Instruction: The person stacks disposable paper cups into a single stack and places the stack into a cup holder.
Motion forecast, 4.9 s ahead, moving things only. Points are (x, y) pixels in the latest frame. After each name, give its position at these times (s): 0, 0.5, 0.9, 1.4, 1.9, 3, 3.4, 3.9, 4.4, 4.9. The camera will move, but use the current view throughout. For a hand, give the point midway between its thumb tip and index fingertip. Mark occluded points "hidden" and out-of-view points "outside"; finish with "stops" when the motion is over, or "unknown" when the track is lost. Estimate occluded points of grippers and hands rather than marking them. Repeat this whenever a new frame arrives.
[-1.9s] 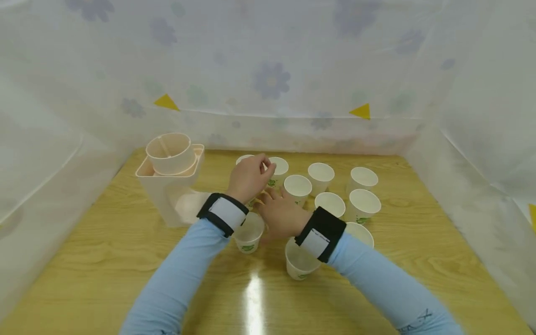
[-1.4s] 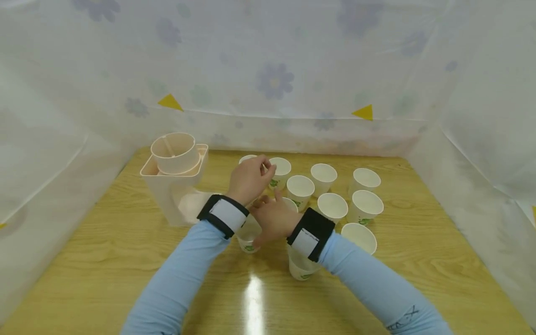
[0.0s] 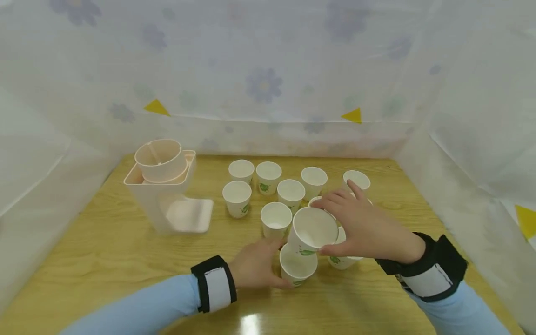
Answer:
white paper cup with green logo: (312, 232) (309, 243) (307, 244) (302, 250) (300, 254) (300, 253) (300, 253) (302, 252) stops
white paper cup with green logo: (343, 259) (343, 259) (343, 259) (343, 259) (343, 259) (343, 259) (343, 259) (343, 246) (340, 239) (330, 221)
left hand: (295, 265) (305, 260) (302, 256) (301, 258) (300, 259) (299, 260) (301, 260) (303, 257) stops
right hand: (317, 229) (314, 240) (311, 240) (307, 248) (305, 253) (320, 233) (344, 238) (344, 244) (344, 236) (332, 217)

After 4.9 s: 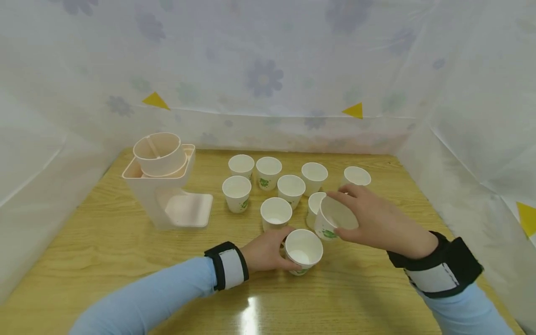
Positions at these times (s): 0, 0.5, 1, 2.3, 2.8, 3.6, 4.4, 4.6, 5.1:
white paper cup with green logo: (334, 219) (318, 238) (309, 242) (303, 247) stops
right hand: (333, 213) (313, 230) (308, 238) (302, 249) (302, 242) (323, 207) stops

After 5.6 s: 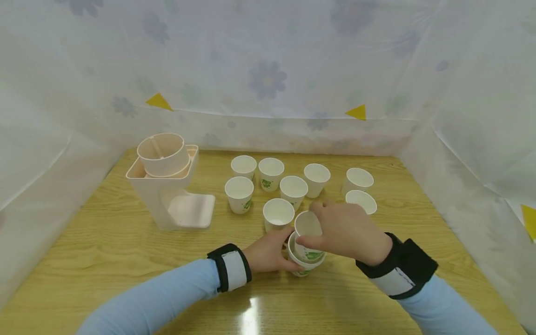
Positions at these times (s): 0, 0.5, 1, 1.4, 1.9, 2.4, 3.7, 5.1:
white paper cup with green logo: (309, 236) (303, 240) (301, 243) (300, 245) (307, 245) (307, 245) (308, 245) hidden
white paper cup with green logo: (361, 203) (361, 203) (361, 203) (361, 203) (361, 203) (350, 210) (335, 203) (300, 233)
right hand: (310, 231) (306, 239) (303, 242) (302, 248) (345, 193) (354, 199) (338, 196) (305, 228)

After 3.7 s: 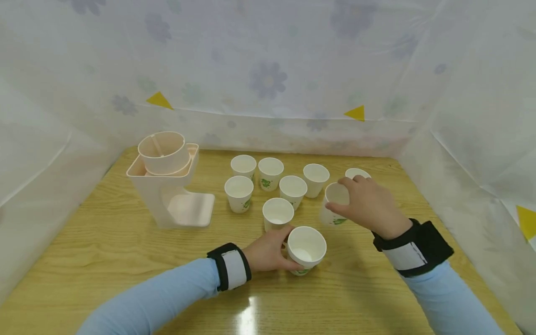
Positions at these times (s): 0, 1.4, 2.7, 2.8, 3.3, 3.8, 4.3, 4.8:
white paper cup with green logo: (335, 205) (304, 235) (298, 241) (298, 242) (306, 242) stops
white paper cup with green logo: (358, 174) (358, 174) (358, 174) (358, 174) (358, 174) (347, 184) (351, 180) hidden
right hand: (337, 196) (304, 228) (302, 243) (300, 239) (350, 169) (354, 175) (356, 171) (333, 183)

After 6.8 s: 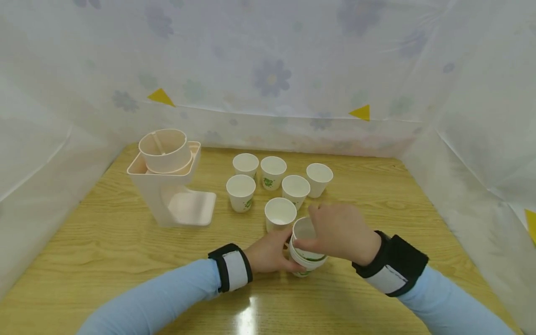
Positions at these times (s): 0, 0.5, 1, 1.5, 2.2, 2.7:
white paper cup with green logo: (305, 268) (305, 268) (306, 265) (307, 262) (307, 255) (306, 252)
white paper cup with green logo: (281, 214) (281, 214) (281, 214) (281, 214) (283, 217) (277, 200)
left hand: (310, 252) (309, 253) (308, 253) (308, 251) (289, 212) (281, 193)
right hand: (311, 236) (308, 241) (311, 231) (309, 249) (310, 247) (308, 244)

